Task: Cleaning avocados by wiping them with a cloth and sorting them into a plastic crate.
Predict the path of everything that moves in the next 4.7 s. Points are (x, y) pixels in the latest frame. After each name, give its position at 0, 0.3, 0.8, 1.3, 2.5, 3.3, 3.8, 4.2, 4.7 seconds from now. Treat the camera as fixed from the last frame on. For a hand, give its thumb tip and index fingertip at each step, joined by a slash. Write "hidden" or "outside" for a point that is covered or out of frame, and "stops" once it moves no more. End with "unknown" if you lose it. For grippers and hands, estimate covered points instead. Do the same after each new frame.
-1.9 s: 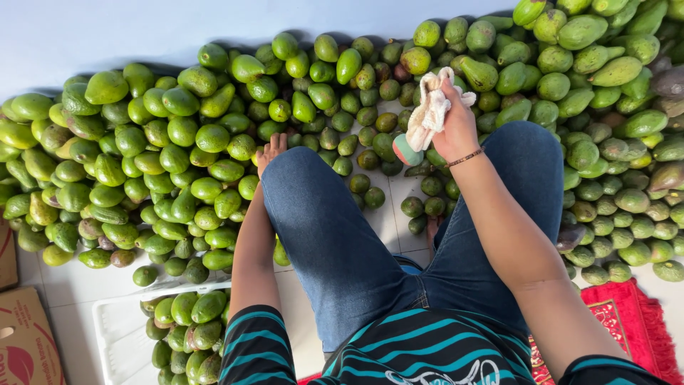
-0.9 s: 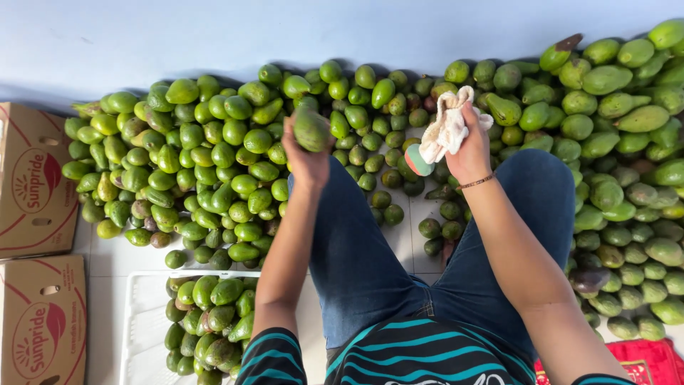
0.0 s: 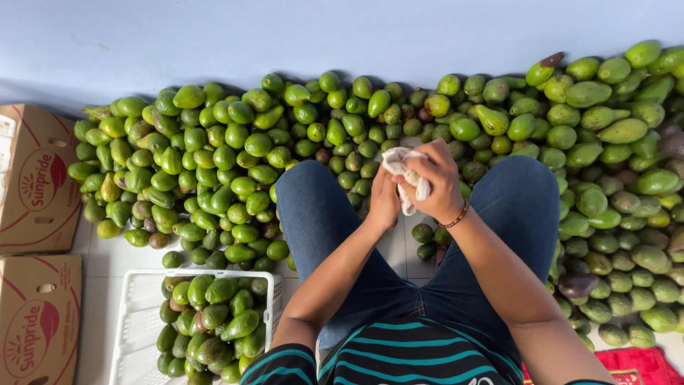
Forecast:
white cloth with teal end: (404, 168) (426, 143) (401, 170) (424, 156) (387, 155) (405, 152) (409, 149) stops
green avocado: (387, 171) (414, 187) (408, 180) (401, 173) (376, 152) (390, 155) (401, 168) (388, 150) (399, 161)
left hand: (393, 169)/(401, 155) (402, 169)/(415, 156) (384, 164)/(395, 148) (377, 162)/(402, 144) (386, 150)/(377, 135) (383, 151)/(387, 137) (398, 156)/(404, 145) (373, 147)/(380, 133) (394, 153)/(400, 140)
right hand: (393, 174)/(405, 168) (428, 134)/(432, 117) (389, 164)/(400, 163) (422, 153)/(427, 148) (379, 165)/(378, 149) (403, 148)/(409, 146) (406, 138)/(415, 139) (411, 137)/(419, 134) (406, 137)/(414, 138)

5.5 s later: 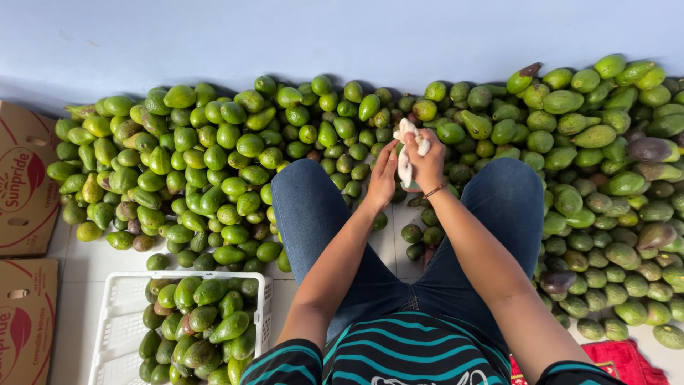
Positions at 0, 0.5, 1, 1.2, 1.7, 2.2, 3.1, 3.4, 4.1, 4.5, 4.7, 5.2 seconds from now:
white cloth with teal end: (408, 145) (391, 153) (413, 139) (385, 158) (409, 145) (385, 157) (390, 153) (405, 154) (391, 152) (411, 140) (423, 135) (407, 147)
green avocado: (399, 161) (399, 159) (400, 157) (398, 157) (395, 158) hidden hidden hidden hidden (408, 173) (398, 156) (396, 166)
left hand: (394, 153)/(397, 139) (389, 150)/(389, 137) (385, 153)/(395, 138) (372, 143)/(382, 130) (379, 151)/(387, 140) (379, 147)/(379, 133) (381, 149)/(386, 133) (391, 154)/(397, 141) (388, 155)/(389, 143) (398, 155)/(405, 144) (383, 146)/(393, 130) (389, 154)/(395, 140)
right hand: (409, 135)/(414, 138) (390, 146)/(399, 143) (412, 131)/(414, 132) (371, 173)/(382, 147) (407, 138)/(414, 142) (370, 193)/(378, 139) (377, 172)/(384, 139) (395, 145)/(409, 146) (381, 167)/(390, 148) (409, 136)/(413, 139) (432, 114)/(428, 141) (400, 141)/(408, 143)

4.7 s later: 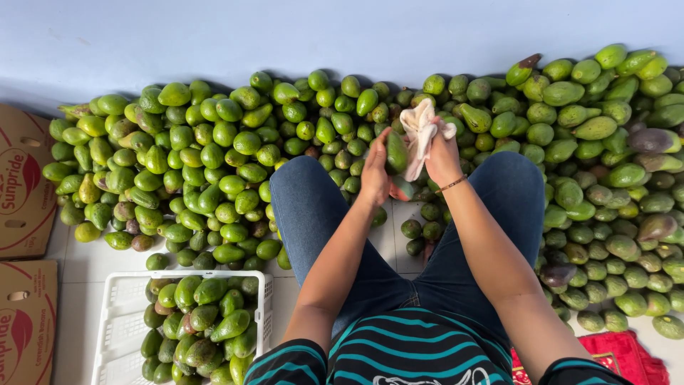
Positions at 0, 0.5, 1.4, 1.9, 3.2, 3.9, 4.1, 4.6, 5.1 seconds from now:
white cloth with teal end: (422, 130) (406, 143) (403, 142) (415, 134) (406, 141) (396, 151) (396, 150) (407, 133) (404, 144)
green avocado: (397, 152) (395, 162) (399, 168) (391, 152) (402, 167) (383, 152) (382, 154) (396, 159) (401, 176)
left hand: (382, 142)/(391, 125) (387, 150)/(393, 136) (390, 152)/(400, 144) (373, 142)/(388, 130) (388, 152)/(401, 142) (380, 147)/(381, 146) (382, 146)/(385, 145) (378, 143)/(394, 138) (384, 147)/(411, 158)
right hand: (431, 109)/(427, 136) (399, 137)/(407, 138) (392, 140)/(403, 140) (415, 128)/(414, 126) (398, 140)/(403, 141) (376, 169)/(389, 137) (383, 146)/(393, 143) (413, 134)/(411, 126) (394, 138)/(400, 140)

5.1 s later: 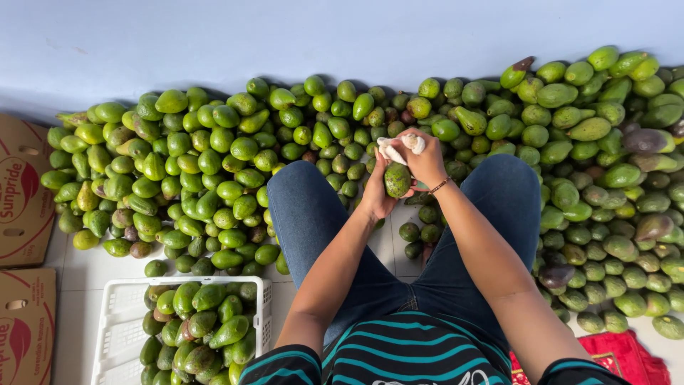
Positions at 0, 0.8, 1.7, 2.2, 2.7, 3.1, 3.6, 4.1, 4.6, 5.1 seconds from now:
white cloth with teal end: (399, 148) (402, 147) (406, 143) (386, 156) (401, 141) (382, 155) (398, 154) (388, 150) (394, 144) (382, 145)
green avocado: (397, 180) (396, 179) (395, 180) (396, 174) (397, 168) (393, 166) (389, 163) (376, 141) (386, 164) (367, 153)
left hand: (379, 151)/(406, 161) (387, 149)/(405, 155) (387, 156)/(402, 163) (371, 152)/(379, 142) (385, 152)/(397, 144) (371, 150)/(376, 143) (377, 157)/(379, 152) (366, 147)/(376, 151) (377, 152)/(381, 146) (365, 155)/(368, 147)
right hand: (389, 142)/(395, 143) (397, 142)/(401, 145) (405, 132)/(406, 133) (374, 172)/(378, 149) (408, 130)/(405, 133) (368, 181)/(375, 138) (396, 138)/(399, 140) (376, 191)/(383, 127) (389, 145)/(395, 143) (367, 168)/(374, 135)

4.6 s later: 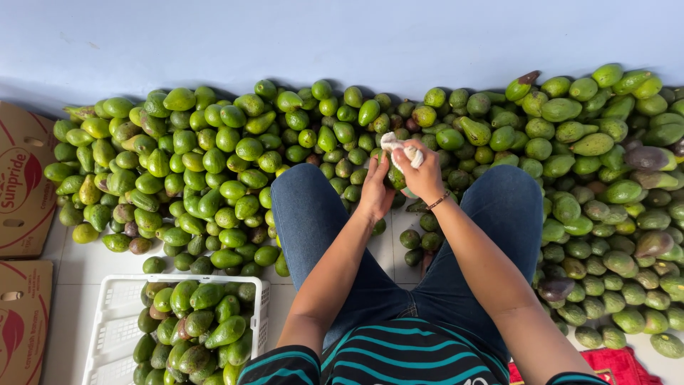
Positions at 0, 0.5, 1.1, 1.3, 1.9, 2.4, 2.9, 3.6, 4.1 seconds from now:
green avocado: (391, 171) (373, 159) (393, 164) (384, 161) (392, 170) (384, 166) (393, 169) (390, 170) (390, 165)
left hand: (383, 158)/(387, 152) (371, 161)/(374, 153) (386, 163)/(387, 155) (383, 157)/(384, 154) (384, 160)/(386, 161) (373, 155)/(381, 151) (376, 154)/(387, 142) (378, 157)/(385, 149) (400, 161)/(391, 149)
right hand: (395, 152)/(402, 150) (374, 174)/(382, 142) (412, 138)/(413, 144) (396, 152)/(403, 142) (402, 145)/(405, 150) (385, 157)/(392, 144) (398, 150)/(401, 155) (396, 151)/(397, 155) (404, 148)/(404, 151)

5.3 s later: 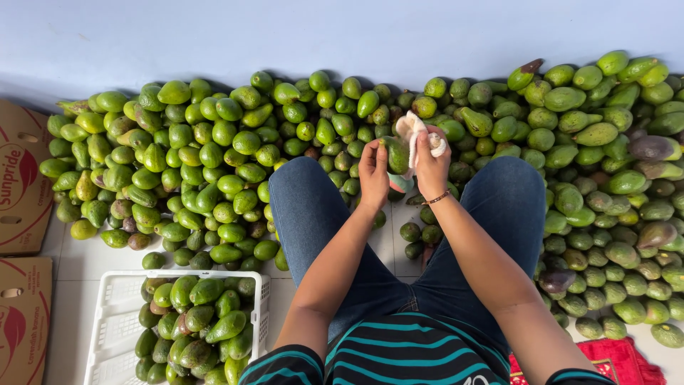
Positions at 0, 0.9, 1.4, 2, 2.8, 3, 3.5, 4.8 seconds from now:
white cloth with teal end: (417, 137) (410, 145) (391, 152) (396, 151) (409, 145) (396, 150) (408, 155) (412, 145)
green avocado: (394, 154) (390, 162) (379, 162) (381, 161) (393, 159) (376, 158) (385, 164) (387, 157)
left hand: (381, 147)/(386, 142) (375, 144)/(387, 137) (371, 151)/(376, 146) (367, 145)/(371, 152) (395, 159)/(387, 142) (390, 154)/(383, 143) (386, 149)/(382, 145) (403, 169)/(377, 148)
right hand: (421, 131)/(418, 131) (409, 140)/(407, 140) (385, 154)/(389, 151) (386, 154)/(392, 136) (403, 144)/(402, 147) (387, 153)/(391, 141) (405, 139)/(404, 144) (409, 143)/(413, 137)

